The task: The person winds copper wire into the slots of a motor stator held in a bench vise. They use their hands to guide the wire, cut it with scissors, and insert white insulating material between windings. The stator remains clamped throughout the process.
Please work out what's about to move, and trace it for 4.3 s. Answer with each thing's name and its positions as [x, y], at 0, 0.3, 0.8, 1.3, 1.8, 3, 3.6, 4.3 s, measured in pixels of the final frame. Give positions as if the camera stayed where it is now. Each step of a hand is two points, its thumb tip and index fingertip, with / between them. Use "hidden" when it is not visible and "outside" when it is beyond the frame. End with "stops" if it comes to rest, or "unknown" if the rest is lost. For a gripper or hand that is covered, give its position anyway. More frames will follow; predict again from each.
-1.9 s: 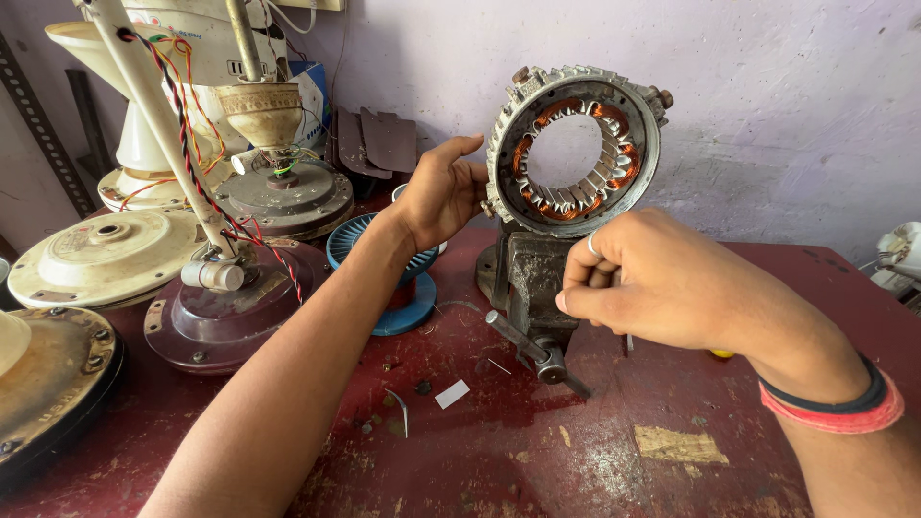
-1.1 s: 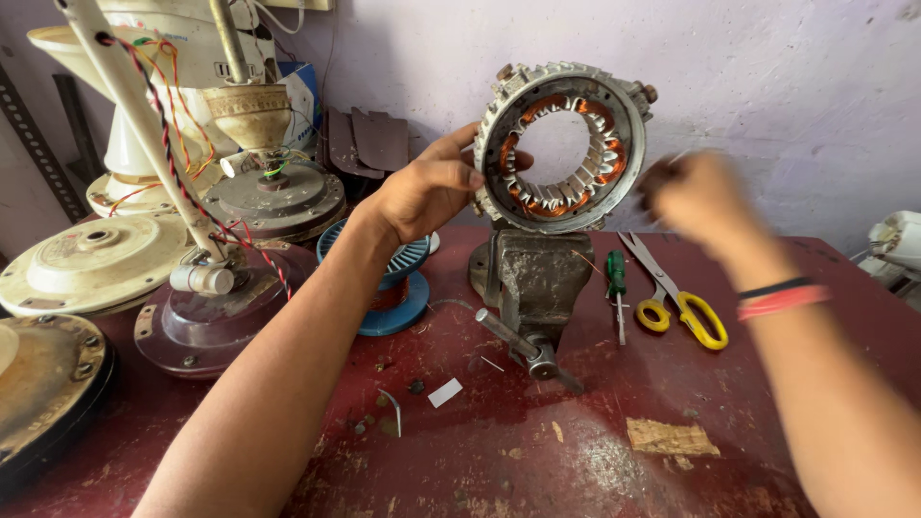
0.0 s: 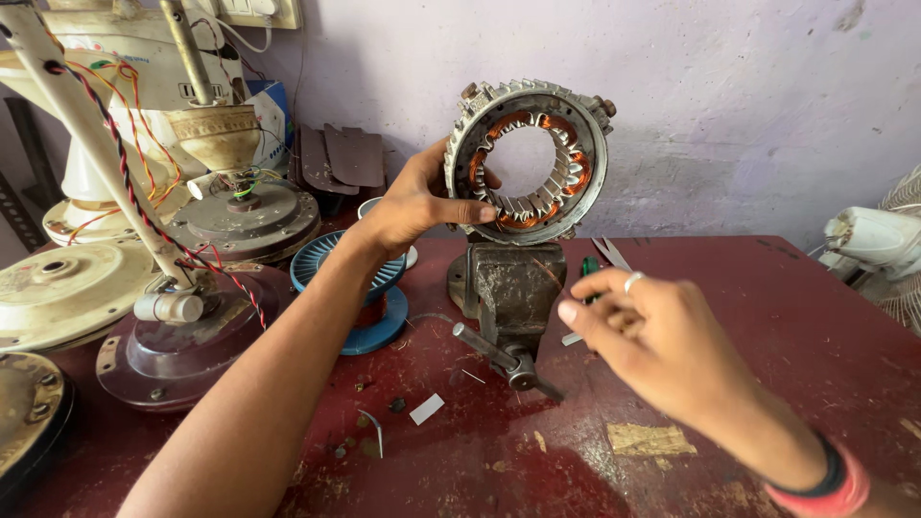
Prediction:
folded white insulation strip: [571, 338] [571, 338] [571, 338] [571, 338] [571, 338] hidden [640, 206] [556, 313]
thin copper wire strand: [547, 273] [532, 275] [514, 306] [515, 309] [508, 319] [518, 281] stops
left hand: [491, 219]/[489, 157] [490, 218]/[489, 153] [507, 221]/[486, 153] [510, 230]/[484, 158] stops
right hand: [580, 308]/[575, 303] [578, 352]/[569, 334] [541, 392]/[531, 372] [535, 404]/[529, 389] [521, 423]/[518, 413] [568, 194]/[579, 137] [526, 231]/[533, 191] [564, 314]/[549, 287]

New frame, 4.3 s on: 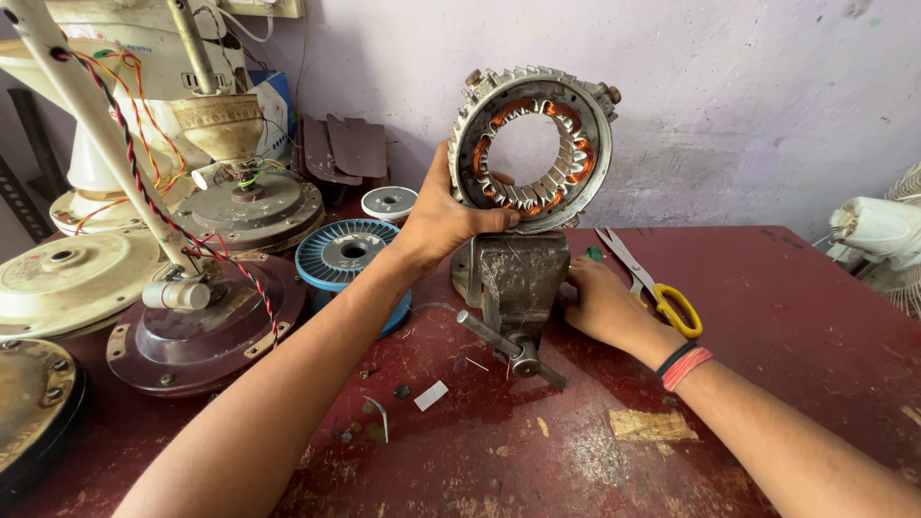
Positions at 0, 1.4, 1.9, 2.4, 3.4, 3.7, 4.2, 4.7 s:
folded white insulation strip: [560, 302] hidden [588, 262] [643, 162] [534, 200] [532, 201] [547, 200] [559, 194]
left hand: [515, 221]/[481, 139] [482, 199]/[427, 113] [511, 188]/[447, 102] [521, 237]/[531, 175] [484, 281]/[525, 201] [489, 289]/[521, 204] [491, 290]/[517, 199] [532, 238]/[544, 186]
right hand: [567, 303]/[552, 277] [567, 292]/[561, 279] [581, 265]/[571, 254] [639, 159]/[652, 160] [544, 197]/[546, 182] [542, 197]/[557, 163] [550, 206]/[538, 165] [570, 191]/[564, 173]

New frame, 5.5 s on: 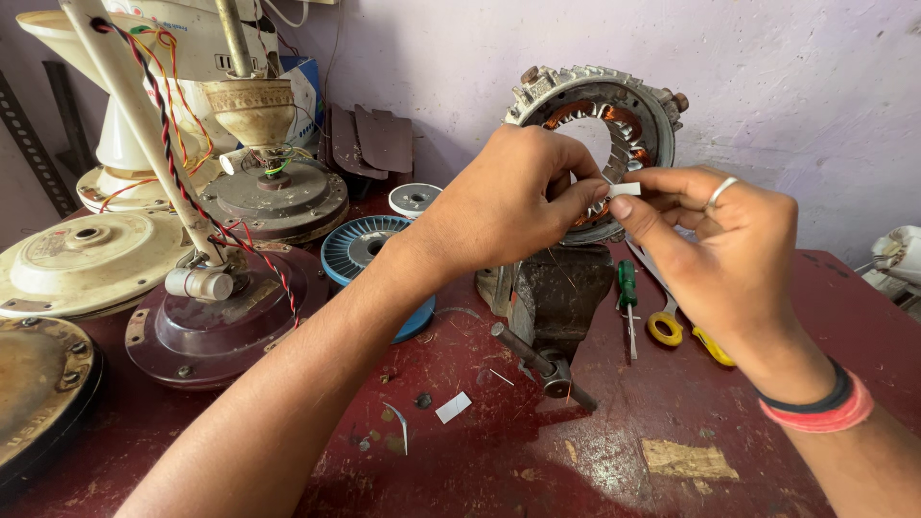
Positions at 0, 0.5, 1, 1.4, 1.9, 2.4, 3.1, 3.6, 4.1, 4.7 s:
folded white insulation strip: [623, 190] [619, 199] [595, 216] [594, 216] [592, 215] [598, 212] [594, 210] stops
left hand: [599, 193]/[588, 190] [596, 229]/[587, 207] [548, 301]/[575, 230] [526, 309]/[575, 209] [527, 317]/[573, 216] [527, 319]/[572, 214] [532, 319]/[573, 210] [532, 318]/[571, 210] [531, 323]/[566, 214] [532, 326]/[565, 210]
right hand: [623, 204]/[627, 178] [637, 198]/[634, 195] [602, 222]/[608, 218] [602, 222]/[608, 222] [599, 221]/[609, 225] [604, 214]/[615, 225] [601, 217]/[610, 223] [594, 214]/[606, 224] [587, 220]/[591, 216] [608, 205]/[636, 212]

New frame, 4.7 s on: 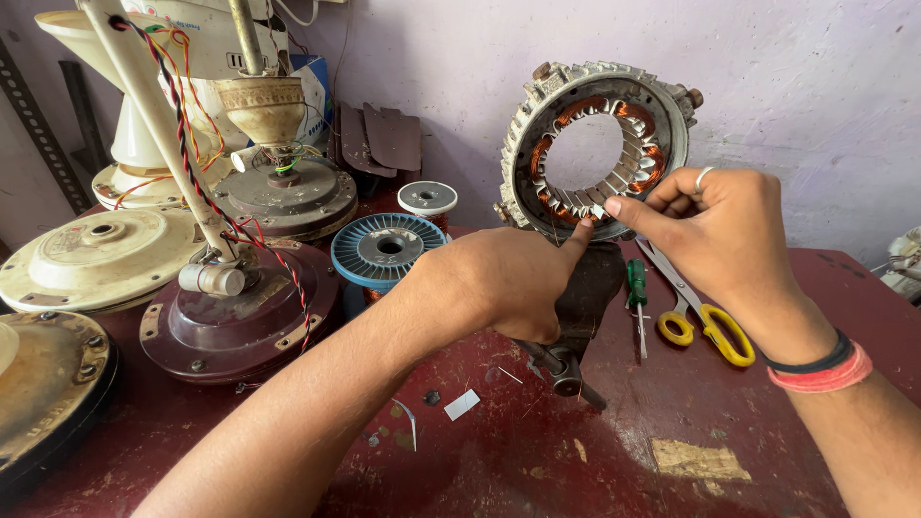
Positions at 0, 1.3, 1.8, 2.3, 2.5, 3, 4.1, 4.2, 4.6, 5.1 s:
left hand: [541, 325]/[575, 208] [542, 328]/[578, 208] [544, 327]/[576, 206] [546, 330]/[577, 213] [544, 332]/[580, 212] [541, 335]/[575, 212] [550, 270]/[575, 212] [554, 239]/[557, 211] [539, 209]/[522, 183] [534, 212]/[519, 186]
right hand: [618, 204]/[646, 211] [612, 204]/[643, 226] [656, 190]/[685, 196] [608, 213]/[608, 171] [610, 209]/[624, 163] [617, 202]/[597, 166] [600, 222]/[598, 174] [600, 221]/[609, 167] [607, 206]/[628, 151] [612, 215]/[636, 167]

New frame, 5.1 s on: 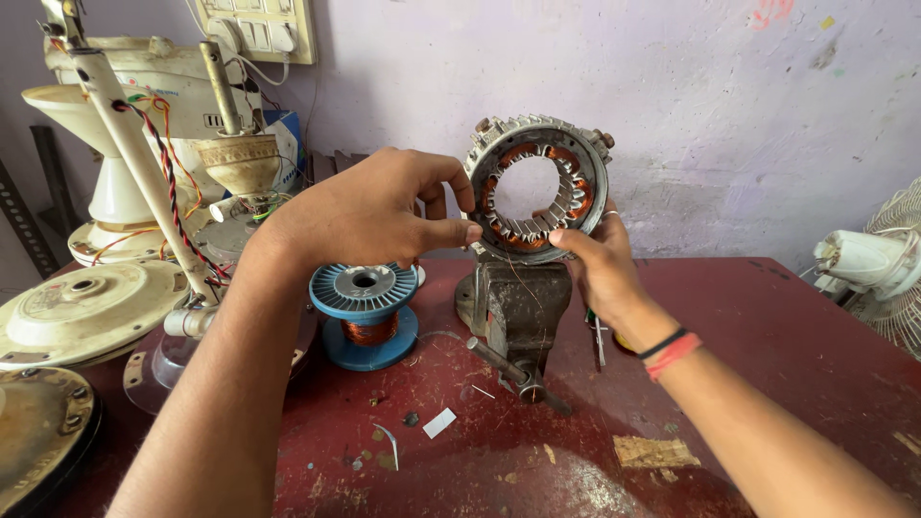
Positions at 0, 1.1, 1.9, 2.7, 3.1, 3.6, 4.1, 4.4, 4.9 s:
yellow-handled scissors: [622, 341] [622, 341] [653, 309] [641, 293] [750, 234] [635, 280] [601, 287] stops
flat white insulation paper piece: [439, 422] [439, 422] [425, 430] [553, 216] [520, 204] [522, 192] [517, 213] [541, 225] [549, 237]
green-handled screwdriver: [597, 331] [597, 331] [597, 331] [595, 307] [580, 305] stops
left hand: [471, 240]/[460, 218] [427, 439]/[452, 395] [435, 430]/[437, 422] [540, 234]/[545, 200] [514, 197]/[518, 204] [516, 193]/[524, 188] [536, 217]/[536, 214] [547, 232]/[557, 224] [564, 240]/[571, 238]
right hand: [553, 235]/[571, 192] [652, 301]/[652, 295] [633, 325]/[652, 296] [642, 281]/[622, 288] [672, 257]/[707, 235] [577, 366]/[608, 286] [557, 376]/[595, 296] [552, 377]/[590, 302] [556, 377]/[593, 308]

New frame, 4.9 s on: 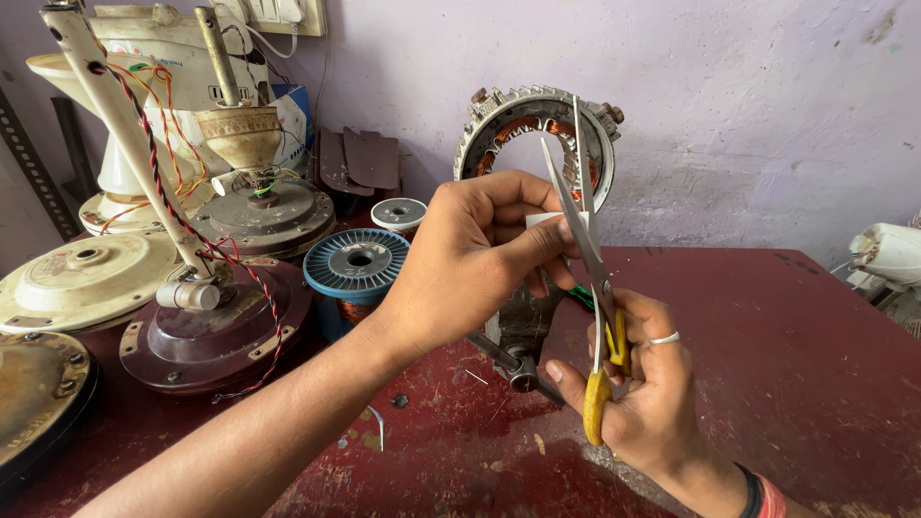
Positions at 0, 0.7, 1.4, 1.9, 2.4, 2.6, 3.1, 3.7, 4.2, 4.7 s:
yellow-handled scissors: [599, 279] [626, 275] [590, 298] [595, 305] stops
flat white insulation paper piece: [553, 222] [557, 210] [550, 218] [562, 227] [566, 232] [566, 232] [566, 232] [567, 242] stops
left hand: [569, 225]/[577, 224] [565, 218]/[577, 196] [567, 224]/[573, 213] [577, 235]/[578, 222] [582, 240]/[585, 224] [582, 239]/[585, 224] [584, 240]/[587, 224] [584, 251]/[585, 239] stops
right hand: [556, 371]/[599, 301] [570, 360]/[608, 291] [548, 394]/[577, 311] [553, 402]/[572, 323] [555, 422]/[569, 340] [556, 423]/[568, 338] [557, 422]/[571, 339] [563, 428]/[569, 343] [559, 424]/[570, 350] [550, 421]/[568, 349]

